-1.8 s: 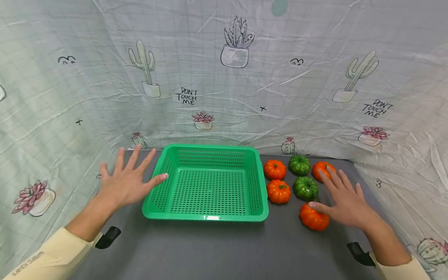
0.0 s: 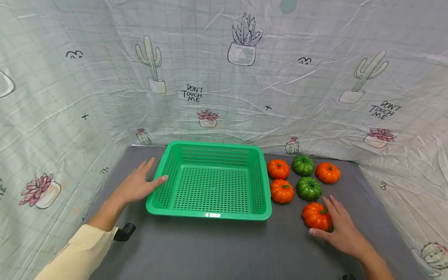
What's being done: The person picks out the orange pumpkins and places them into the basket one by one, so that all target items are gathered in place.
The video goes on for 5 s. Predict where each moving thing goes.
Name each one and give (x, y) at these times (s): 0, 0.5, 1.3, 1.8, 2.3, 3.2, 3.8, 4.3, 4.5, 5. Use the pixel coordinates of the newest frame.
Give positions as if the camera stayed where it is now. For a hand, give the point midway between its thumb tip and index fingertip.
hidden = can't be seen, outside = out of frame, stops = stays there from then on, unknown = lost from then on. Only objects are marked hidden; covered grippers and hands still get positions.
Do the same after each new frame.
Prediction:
small orange pumpkin: (317, 217) (317, 217) (314, 213) (307, 209) (301, 202) (287, 193) (280, 187) (275, 183) (273, 182) (268, 179)
right hand: (315, 214) (318, 214) (313, 215) (308, 210) (301, 202) (287, 192) (282, 185) (276, 181) (274, 180) (269, 176)

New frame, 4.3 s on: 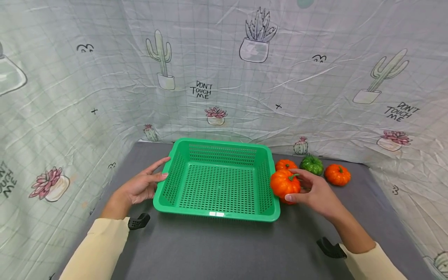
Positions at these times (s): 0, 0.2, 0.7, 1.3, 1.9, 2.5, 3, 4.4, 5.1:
small orange pumpkin: (285, 184) (283, 183) (278, 180) (267, 175) (259, 172) (248, 170) (242, 170) (223, 169) (216, 169)
right hand: (286, 182) (284, 181) (278, 177) (268, 174) (258, 171) (249, 170) (242, 170) (222, 169) (214, 169)

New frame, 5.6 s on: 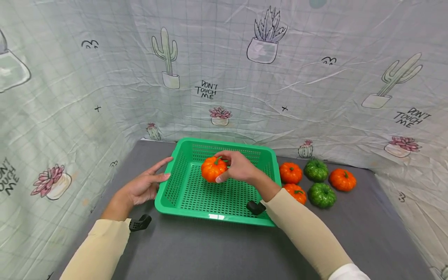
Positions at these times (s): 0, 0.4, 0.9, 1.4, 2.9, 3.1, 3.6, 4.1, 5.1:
small orange pumpkin: (214, 170) (210, 168) (205, 167) (203, 165) (203, 169) stops
right hand: (212, 170) (209, 168) (205, 166) (202, 165) (202, 168) (202, 169) (202, 171) (217, 156) (263, 140)

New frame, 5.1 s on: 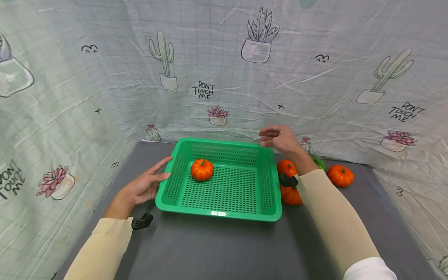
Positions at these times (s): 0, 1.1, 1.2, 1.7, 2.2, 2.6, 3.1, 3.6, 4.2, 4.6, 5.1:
small orange pumpkin: (340, 176) (340, 176) (340, 176) (340, 176) (340, 175) (339, 174) (338, 168) (329, 161) (304, 160) (286, 162) (265, 165)
right hand: (259, 138) (312, 143) (317, 145) (341, 158) (344, 169) (342, 170) (340, 163) (327, 156) (300, 156) (283, 159) (261, 163)

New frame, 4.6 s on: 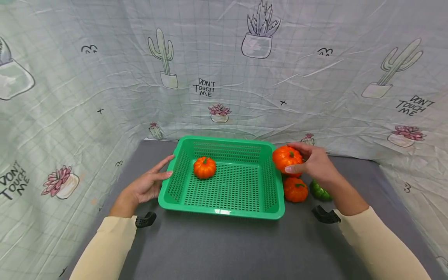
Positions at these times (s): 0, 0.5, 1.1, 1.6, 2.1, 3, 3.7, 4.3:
small orange pumpkin: (288, 159) (267, 163) (251, 169) (239, 172) (226, 174) (215, 175) (210, 175) (207, 176)
right hand: (285, 156) (263, 161) (248, 167) (235, 171) (223, 173) (212, 174) (206, 176) (203, 177)

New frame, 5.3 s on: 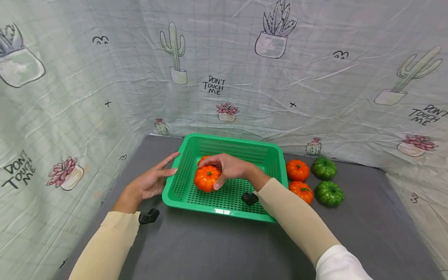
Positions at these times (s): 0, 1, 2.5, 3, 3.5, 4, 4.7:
small orange pumpkin: (208, 179) (206, 183) (204, 193) (206, 194) stops
right hand: (204, 179) (202, 183) (198, 196) (202, 195) (221, 168) (263, 154) (296, 157)

